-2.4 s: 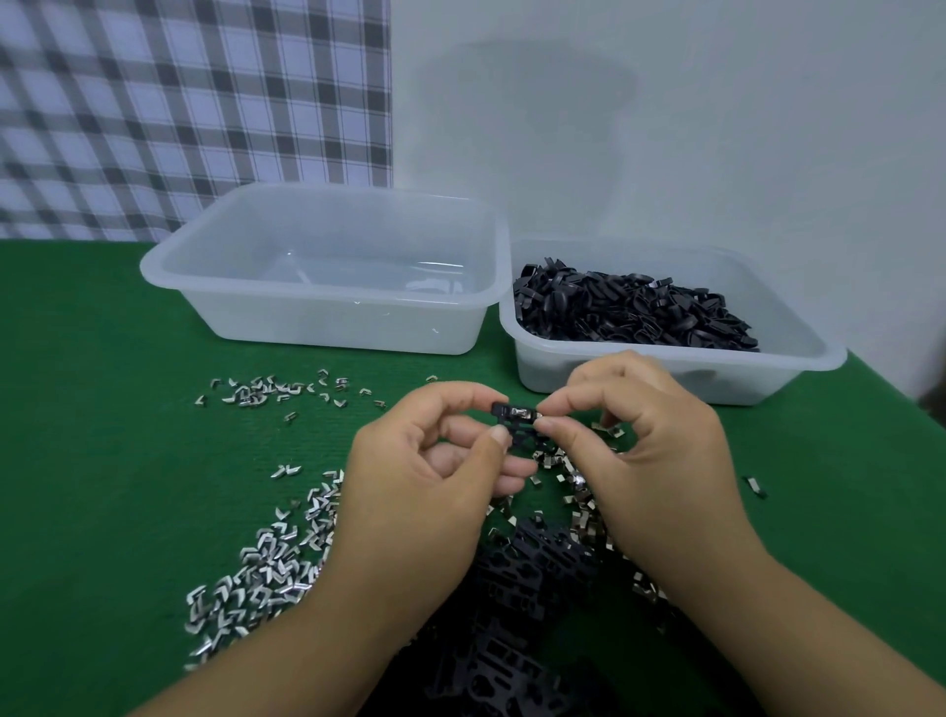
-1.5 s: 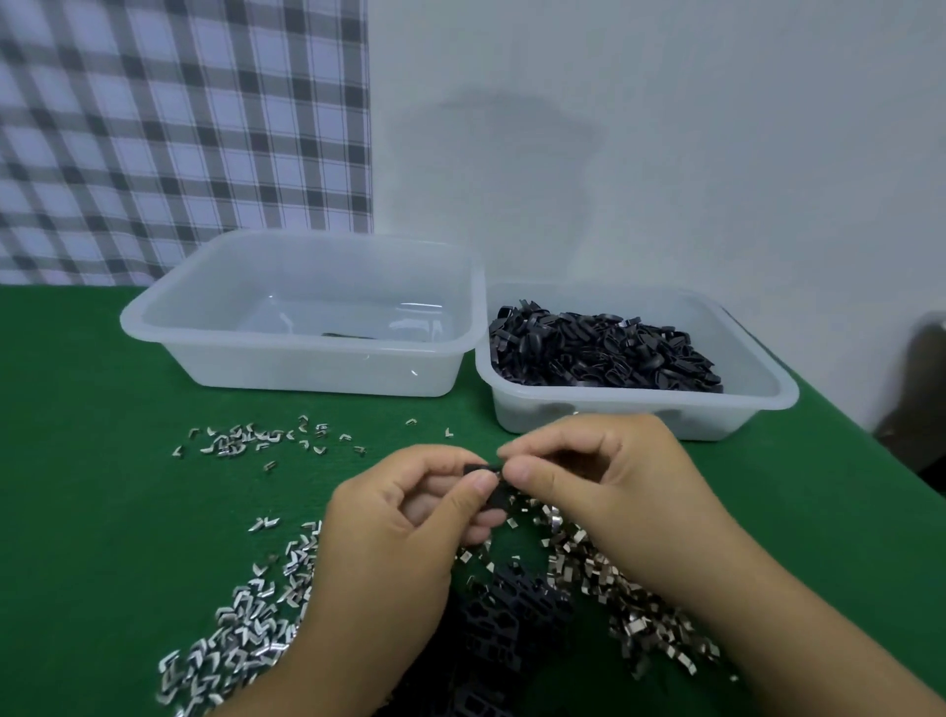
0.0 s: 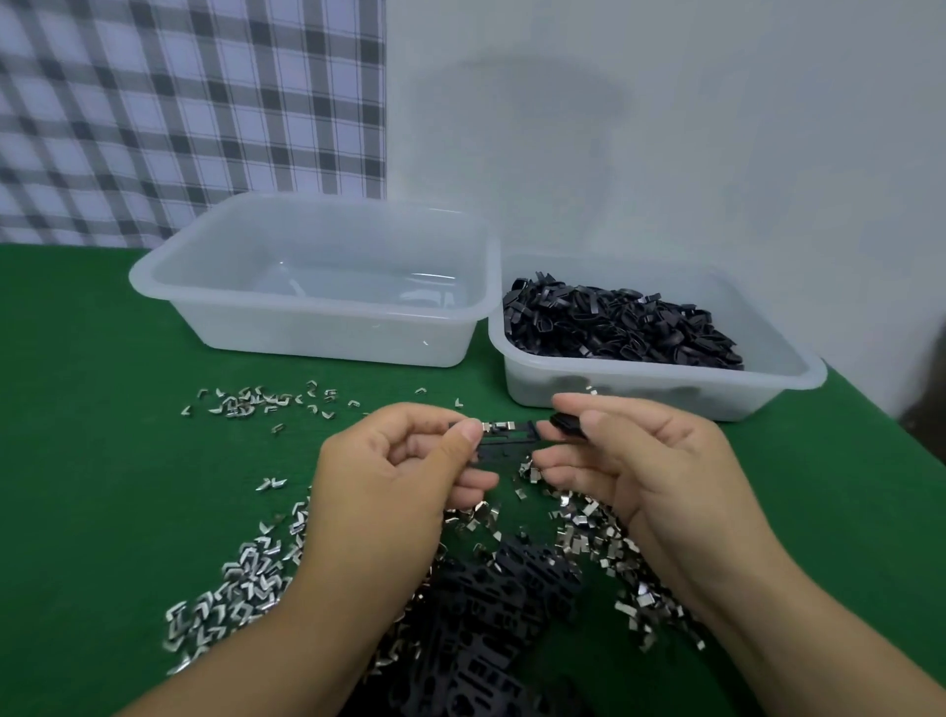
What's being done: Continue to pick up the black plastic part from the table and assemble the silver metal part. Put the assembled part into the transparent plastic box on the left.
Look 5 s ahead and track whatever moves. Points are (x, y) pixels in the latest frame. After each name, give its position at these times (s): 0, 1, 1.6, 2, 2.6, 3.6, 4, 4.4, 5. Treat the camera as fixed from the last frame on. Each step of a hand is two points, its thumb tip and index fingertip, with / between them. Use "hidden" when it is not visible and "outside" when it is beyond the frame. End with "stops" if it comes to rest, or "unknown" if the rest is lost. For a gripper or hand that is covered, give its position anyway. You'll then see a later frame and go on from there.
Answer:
black slotted plastic frame: (501, 442) (511, 449) (513, 450) (537, 323) hidden hidden hidden hidden hidden
black slotted plastic frame: hidden hidden hidden hidden hidden (561, 543) (526, 444) (454, 402) (486, 444)
small black plastic cap: (568, 424) (551, 436) (547, 440) (581, 316) hidden hidden hidden hidden hidden
left hand: (478, 425)/(480, 429) (487, 433)/(495, 432) (486, 437)/(502, 426) (466, 414)/(494, 411) (439, 412)/(480, 429) (451, 412)/(481, 438) (500, 428)/(505, 423) (445, 404)/(441, 415) (477, 434)/(497, 419)
right hand: (572, 428)/(549, 402) (549, 437)/(548, 427) (548, 439)/(531, 438) (572, 316)/(555, 303) (462, 254)/(456, 269) (533, 492)/(537, 493) (544, 430)/(571, 423) (498, 513)/(506, 492) (521, 465)/(521, 468)

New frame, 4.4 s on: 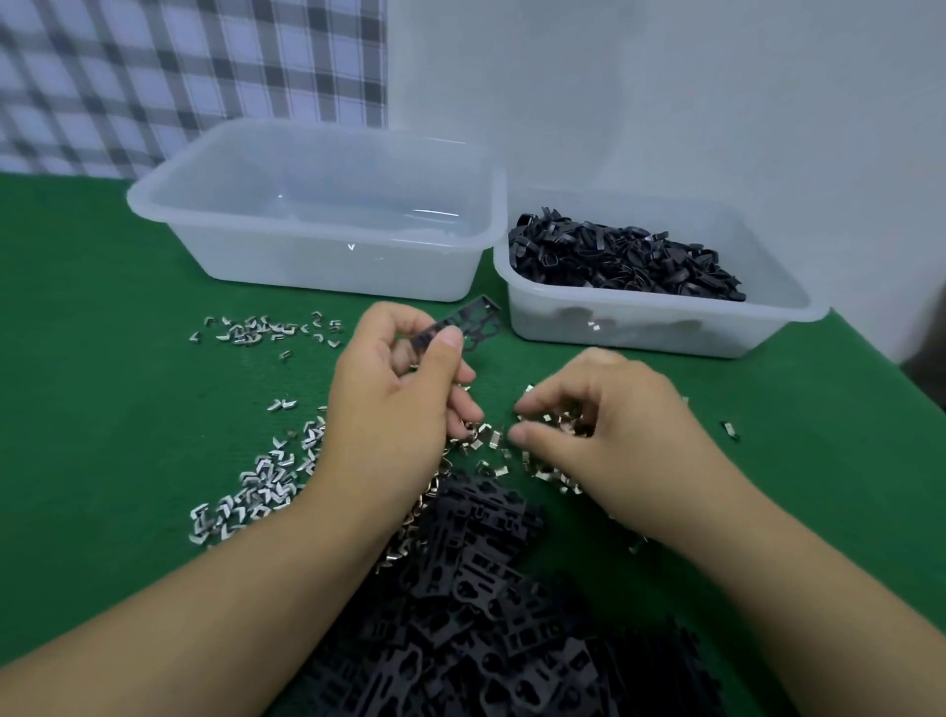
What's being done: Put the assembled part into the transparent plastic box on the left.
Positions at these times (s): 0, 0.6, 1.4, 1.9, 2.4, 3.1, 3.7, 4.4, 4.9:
black slotted plastic frame: (460, 325) (490, 365) (511, 383) (521, 375) stops
left hand: (450, 328)/(447, 337) (481, 357)/(502, 340) (495, 363)/(524, 355) (512, 377)/(518, 377) (511, 378)/(512, 375) (512, 378)/(515, 374) (515, 381)/(516, 376) (511, 382)/(512, 378) (515, 384)/(524, 380)
right hand: (501, 430)/(509, 413) (524, 386)/(524, 387) (543, 367)/(539, 358) (546, 365)/(542, 356) (546, 365)/(546, 359) (548, 361)/(546, 359) (537, 369)/(535, 361) (533, 369)/(532, 362) (527, 376)/(529, 369)

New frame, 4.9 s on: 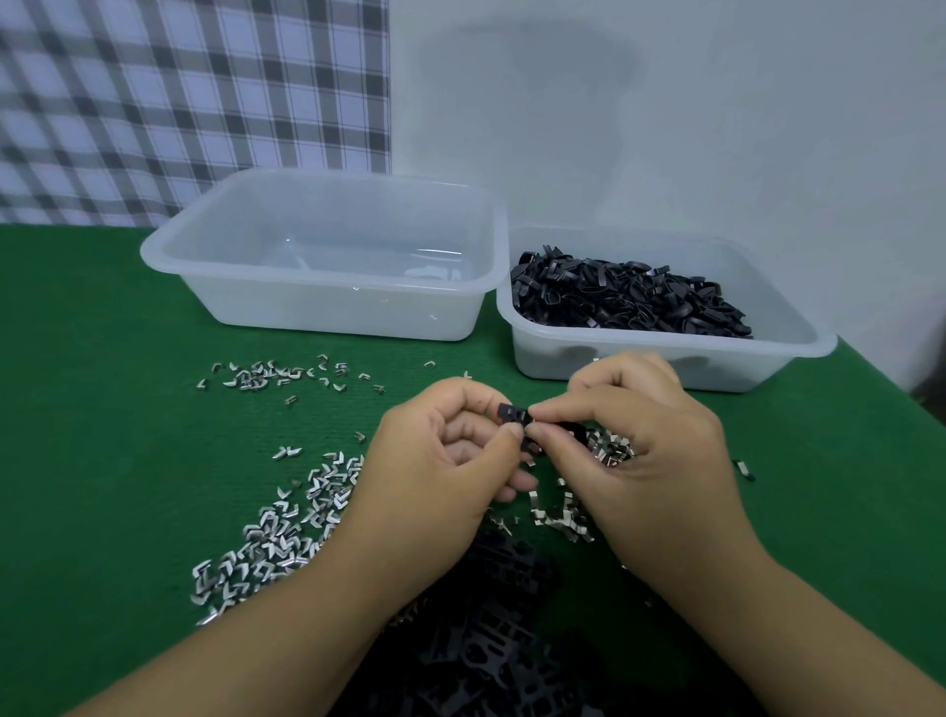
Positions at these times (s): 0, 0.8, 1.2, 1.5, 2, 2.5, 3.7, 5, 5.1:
black slotted plastic frame: (525, 423) (489, 383) (493, 388) (490, 390) (525, 426) (517, 443) (503, 422) (521, 425) (512, 416)
small silver metal clip: (523, 415) (475, 375) (482, 378) (479, 379) hidden hidden hidden hidden hidden
small silver metal clip: hidden hidden hidden hidden (534, 401) (518, 416) (546, 392) stops
left hand: (521, 428)/(529, 428) (473, 388)/(473, 383) (471, 388)/(473, 386) (470, 390)/(472, 376) (511, 419)/(526, 402) (507, 415)/(509, 428) (497, 407)/(504, 399) (501, 413)/(529, 405) (493, 411)/(514, 384)
right hand: (533, 421)/(535, 414) (525, 432)/(520, 424) (472, 488)/(478, 459) (512, 468)/(516, 479) (544, 395)/(535, 411) (531, 417)/(525, 408) (556, 411)/(560, 411) (554, 400)/(554, 397) (557, 403)/(558, 398)

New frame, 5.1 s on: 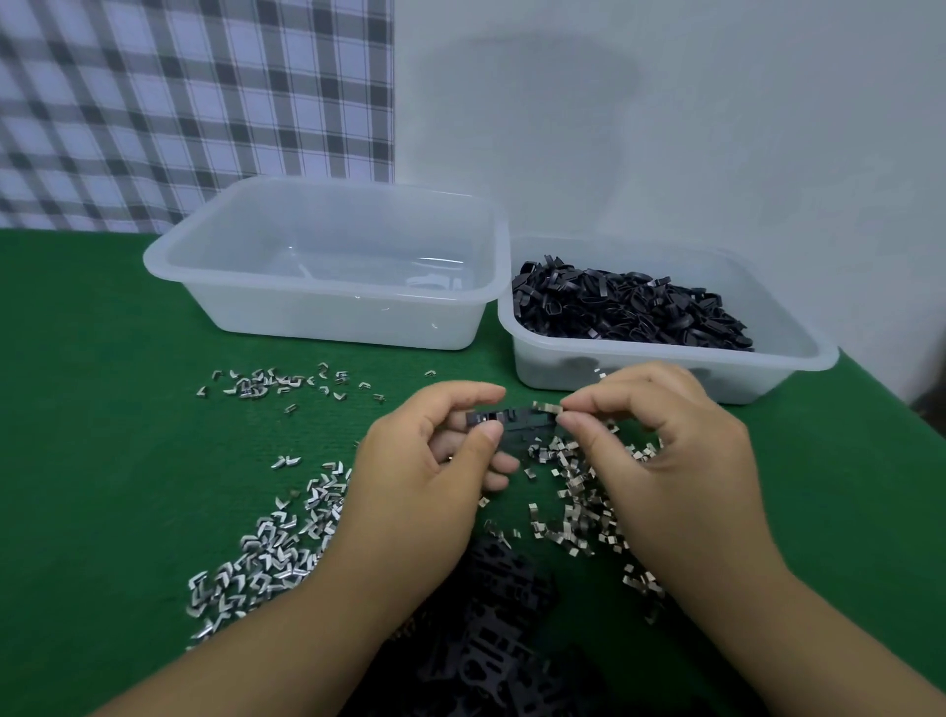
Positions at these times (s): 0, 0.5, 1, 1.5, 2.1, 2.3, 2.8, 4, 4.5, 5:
black slotted plastic frame: (513, 427) (517, 433) (520, 434) (521, 437) (522, 439) (520, 433) (491, 402) (459, 384) (459, 384) (467, 386)
small silver metal clip: (547, 408) (536, 421) (536, 421) (535, 424) (537, 429) hidden hidden hidden hidden hidden
left hand: (494, 422)/(515, 396) (504, 430)/(516, 414) (506, 431)/(519, 415) (505, 433)/(522, 417) (509, 437)/(533, 421) (502, 434)/(527, 397) (468, 403)/(483, 382) (434, 386)/(439, 371) (433, 386)/(440, 371) (442, 388)/(451, 370)
right hand: (558, 415)/(559, 410) (561, 425)/(562, 421) (559, 426)/(560, 422) (554, 429)/(552, 424) (540, 436)/(543, 434) (540, 429)/(539, 428) (516, 398)/(513, 398) (457, 470)/(450, 479) (478, 475)/(465, 479) (515, 446)/(506, 454)

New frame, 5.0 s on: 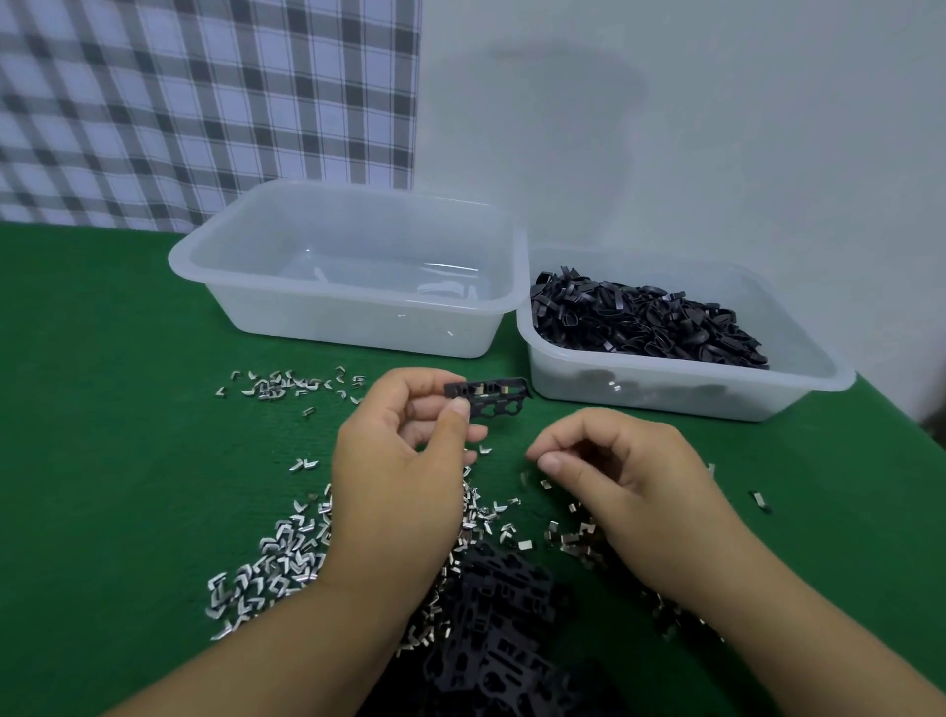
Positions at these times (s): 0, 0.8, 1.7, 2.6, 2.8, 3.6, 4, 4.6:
black slotted plastic frame: (488, 396) (490, 395) (514, 406) (537, 437) (539, 438) (533, 443) (534, 444) (472, 384)
left hand: (462, 397)/(473, 380) (466, 397)/(472, 382) (491, 418)/(498, 397) (528, 441)/(528, 427) (528, 443)/(531, 429) (528, 448)/(547, 420) (522, 444)/(524, 400) (445, 385)/(448, 364)
right hand: (534, 457)/(527, 465) (503, 452)/(501, 451) (548, 442)/(539, 432) (545, 426)/(537, 423) (546, 426)/(541, 422) (544, 434)/(542, 435) (529, 446)/(516, 439) (523, 435)/(501, 426)

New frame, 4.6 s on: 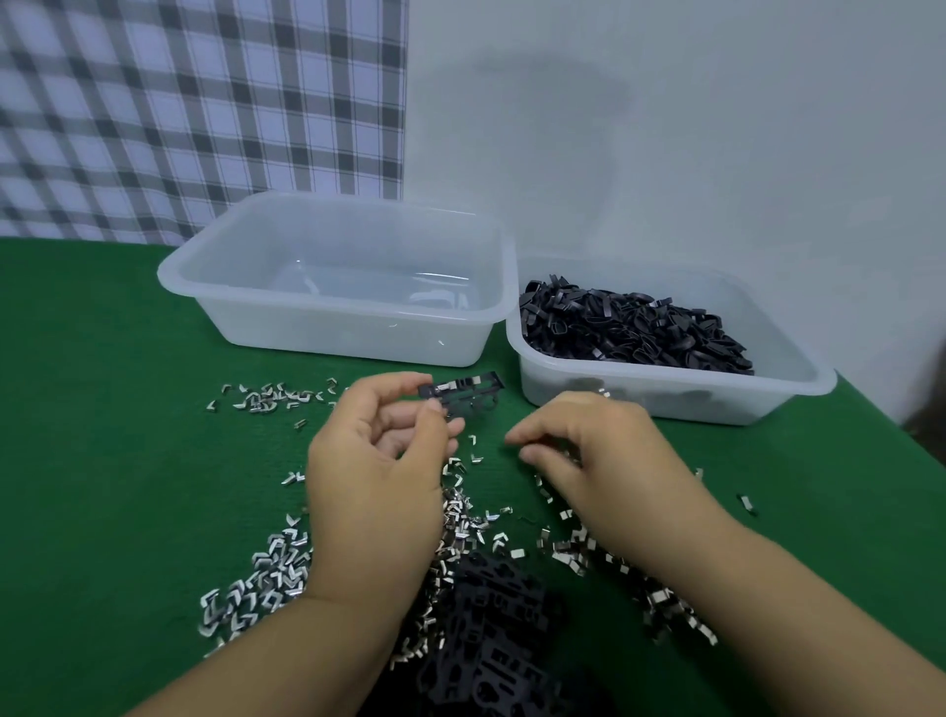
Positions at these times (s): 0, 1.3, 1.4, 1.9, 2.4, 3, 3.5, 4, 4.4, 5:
black slotted plastic frame: (463, 395) (523, 439) (525, 442) (523, 445) (535, 442) (531, 451) (522, 445) (517, 438) (522, 441) (526, 447)
small black plastic cap: hidden hidden hidden hidden hidden hidden hidden (573, 420) (565, 430) (557, 441)
small silver metal clip: hidden (539, 427) (534, 429) (524, 434) (525, 442) hidden hidden hidden hidden hidden
left hand: (437, 397)/(439, 376) (504, 445)/(509, 427) (508, 446)/(513, 428) (509, 449)/(522, 434) (516, 447)/(534, 427) (518, 450)/(529, 438) (511, 439)/(519, 422) (493, 426)/(504, 428) (495, 427)/(505, 428) (502, 437)/(520, 423)
right hand: (515, 444)/(492, 436) (551, 428)/(548, 422) (546, 432)/(545, 427) (535, 438)/(535, 434) (534, 447)/(521, 431) (585, 305)/(565, 292) (561, 309)/(551, 313) (563, 436)/(552, 410) (562, 441)/(549, 409) (554, 443)/(539, 432)

